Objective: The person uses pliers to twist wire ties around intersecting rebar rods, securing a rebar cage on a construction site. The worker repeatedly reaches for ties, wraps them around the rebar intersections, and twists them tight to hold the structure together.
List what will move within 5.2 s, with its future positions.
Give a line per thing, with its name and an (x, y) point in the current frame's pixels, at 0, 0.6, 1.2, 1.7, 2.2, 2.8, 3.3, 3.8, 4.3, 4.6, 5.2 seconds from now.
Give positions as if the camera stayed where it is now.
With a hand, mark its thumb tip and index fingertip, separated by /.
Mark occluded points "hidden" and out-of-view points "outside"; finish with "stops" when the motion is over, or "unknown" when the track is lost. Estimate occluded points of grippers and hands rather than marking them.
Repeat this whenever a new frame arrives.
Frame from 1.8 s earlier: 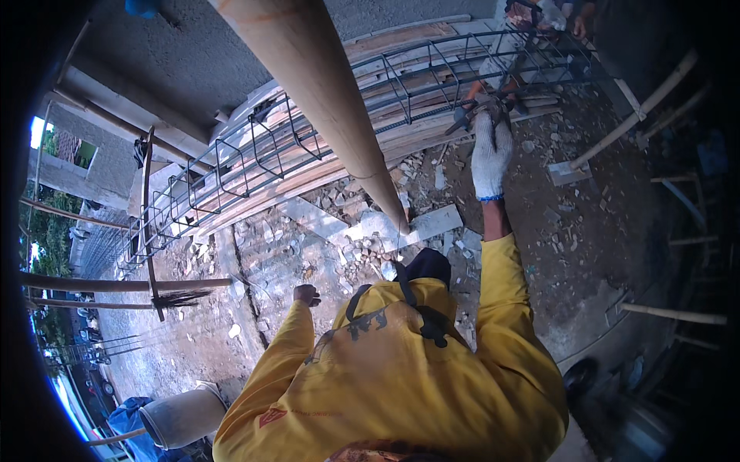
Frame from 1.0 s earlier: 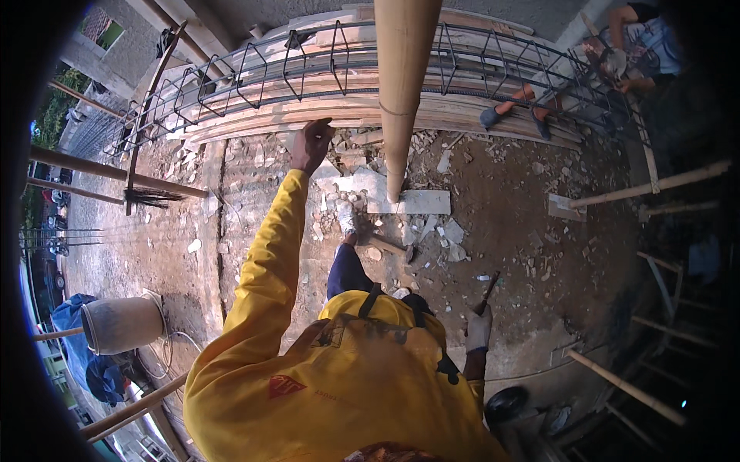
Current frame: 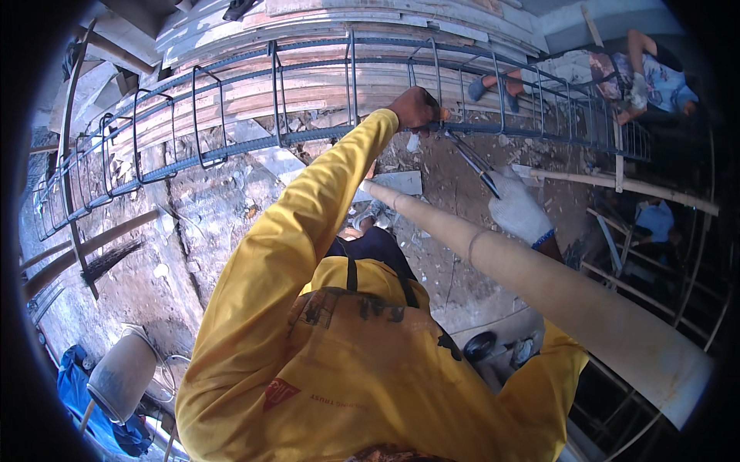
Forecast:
dark metal pliers: (472, 162) (465, 162) (467, 163) (473, 162) (485, 168) (490, 123) (501, 145) (465, 172) (463, 170) (485, 184) (493, 171)
left hand: (449, 116)/(434, 124) (448, 116)/(437, 126) (449, 117)/(435, 126) (451, 115)/(436, 124) (479, 164)/(492, 144) (497, 123)/(487, 106) (497, 150)/(502, 132) (468, 186)/(467, 184) (466, 185)/(464, 182) (472, 178)/(476, 173) (489, 171)/(485, 168)
right hand: (490, 188)/(498, 179) (479, 198)/(486, 185) (479, 196)/(484, 181) (469, 179)/(482, 183) (471, 180)/(485, 171) (501, 107)/(496, 97) (514, 158)/(520, 147) (458, 204)/(463, 201) (455, 200)/(459, 196) (487, 203)/(502, 192) (492, 195)/(509, 182)

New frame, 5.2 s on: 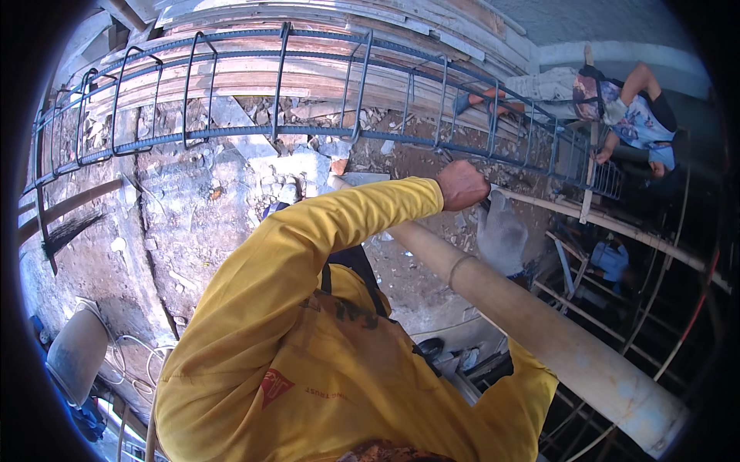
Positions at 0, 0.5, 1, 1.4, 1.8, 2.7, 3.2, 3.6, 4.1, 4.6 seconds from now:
dark metal pliers: (476, 194) (482, 197) (480, 200) (471, 203) (454, 167) (264, 101) (284, 214) (306, 232) (368, 258) (352, 208)
thin tie wire: hidden hidden hidden hidden hidden (353, 144) hidden hidden hidden (324, 134)
left hand: (472, 194)/(469, 189) (473, 196)/(473, 189) (475, 188)/(475, 182) (457, 194)/(459, 185) (431, 165)/(419, 142) (190, 26)/(232, 39) (290, 200)/(298, 201) (310, 265)/(308, 248) (369, 327)/(369, 317) (317, 135)/(313, 128)
right hand: (472, 217)/(490, 207) (479, 215)/(493, 204) (472, 217)/(475, 211) (464, 222)/(467, 215) (463, 221)/(472, 192) (486, 175)/(489, 163) (286, 277)/(308, 210) (314, 285)/(327, 235) (361, 284)/(356, 274) (350, 232)/(348, 206)

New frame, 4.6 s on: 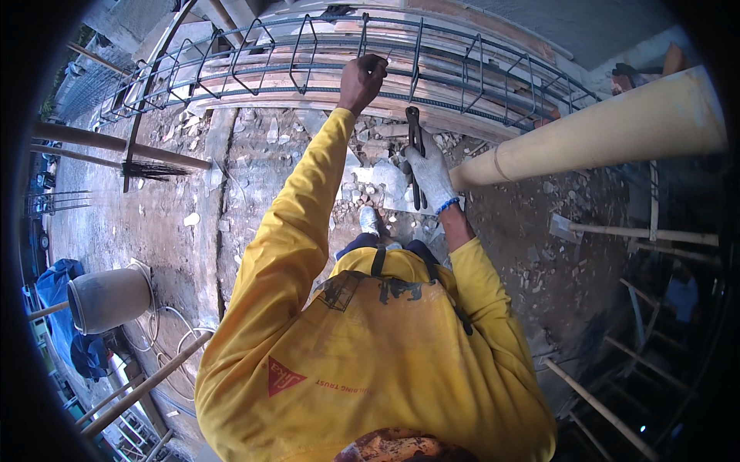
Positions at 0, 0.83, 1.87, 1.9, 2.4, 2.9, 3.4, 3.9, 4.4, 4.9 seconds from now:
dark metal pliers: (415, 144) (432, 102) (456, 77) stops
thin tie wire: (391, 67) (410, 68) (405, 78) (405, 78) (412, 74) (412, 88) (412, 92) (414, 85) stops
left hand: (385, 63)/(383, 65) (412, 61)/(416, 66) (402, 88)/(405, 83) (403, 87)/(407, 81) (407, 86)/(408, 84) (412, 86)/(407, 87) (413, 85)/(408, 85) (418, 87)/(406, 94) stops
right hand: (410, 152)/(410, 135) (427, 112)/(429, 101) (413, 59)/(415, 58) (410, 59)/(412, 59) (415, 54)/(415, 53) (424, 88)/(421, 84) (423, 94)/(420, 92) (421, 79)/(416, 74) (417, 96)/(431, 89) (425, 66)/(425, 65)

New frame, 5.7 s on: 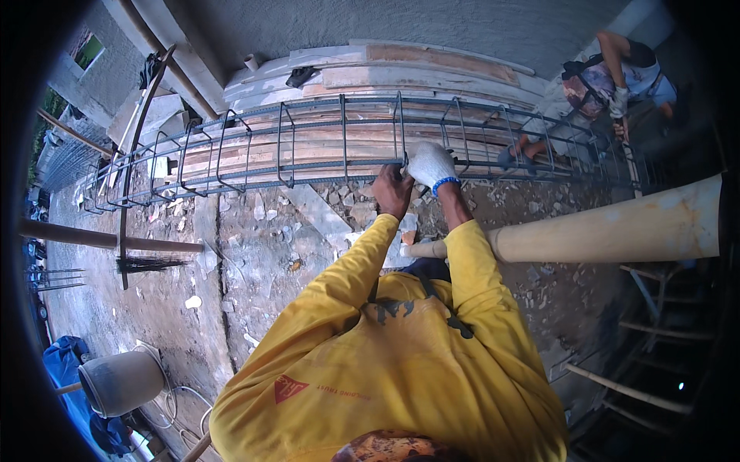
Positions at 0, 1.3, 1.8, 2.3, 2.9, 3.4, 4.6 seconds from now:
thin tie wire: (404, 170) (402, 174) (387, 208) (410, 178) (401, 181) (403, 172) (371, 205)
left hand: (412, 172)/(400, 171) (403, 172)/(398, 169) (395, 169)/(399, 173) (419, 175)/(423, 169) (398, 178)/(393, 172) (401, 172)/(397, 166) (404, 168)/(404, 167)
right hand: (412, 168)/(415, 160) (411, 167)/(412, 168) (412, 174)/(409, 168) (409, 173)/(407, 169) (408, 160)/(410, 166) (411, 159)/(410, 166) (394, 184)/(397, 185)

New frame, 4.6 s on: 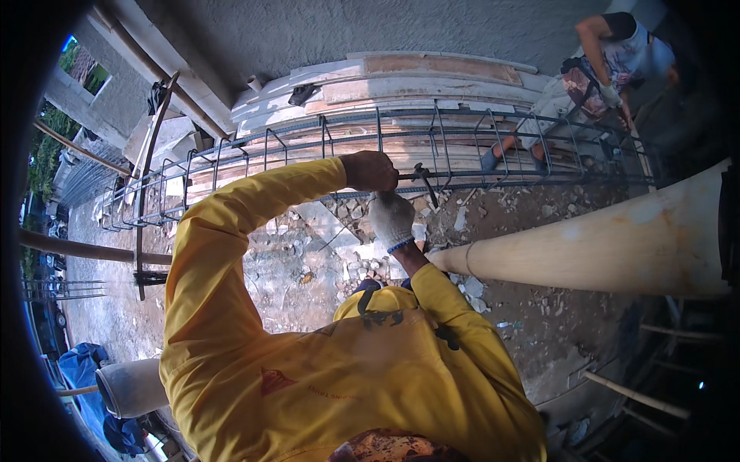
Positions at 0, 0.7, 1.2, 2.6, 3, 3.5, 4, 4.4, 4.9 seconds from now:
dark metal pliers: (421, 177) (422, 177) (421, 321) (401, 237) (392, 200) (386, 195) (381, 194) (377, 200) (375, 204)
thin tie wire: (353, 222) hidden hidden hidden (383, 249) (380, 235) (378, 234) hidden hidden
left hand: (383, 184)/(383, 183) (298, 175)/(296, 159) (341, 353)/(338, 342) (385, 151)/(380, 157) (391, 164)/(388, 178) (391, 166)/(385, 180) (392, 168)/(388, 182) (392, 169)/(388, 184) (385, 208)/(400, 193)
right hand: (375, 200)/(379, 201) (421, 178)/(427, 178) (428, 319)/(426, 311) (417, 280)/(414, 258) (413, 243)/(416, 213) (398, 240)/(408, 212) (397, 235)/(399, 219) (378, 229)/(385, 227) (374, 221)/(378, 225)

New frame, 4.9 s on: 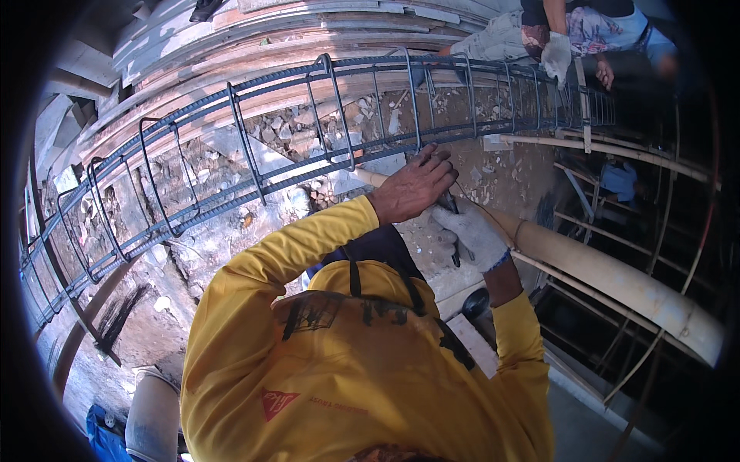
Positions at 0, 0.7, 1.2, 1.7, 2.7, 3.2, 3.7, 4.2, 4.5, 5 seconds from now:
dark metal pliers: (445, 199) (461, 194) (463, 193) (437, 197) (439, 199) (452, 204) (441, 205) (433, 206) (439, 201) (434, 185)
left hand: (436, 189)/(455, 175) (464, 177)/(465, 168) (462, 185)/(462, 181) (438, 204)/(437, 199) (440, 202)/(443, 196) (450, 195)/(452, 187) (447, 206)/(450, 195) (433, 203)/(431, 198) (441, 193)/(440, 188) (419, 173)/(417, 170)
right hand: (435, 212)/(435, 212) (479, 208)/(479, 184) (467, 213)/(473, 203) (430, 218)/(440, 214) (430, 217)/(436, 213) (456, 220)/(468, 214) (439, 230)/(436, 237) (436, 226)/(421, 230) (431, 227)/(425, 224) (437, 210)/(435, 213)

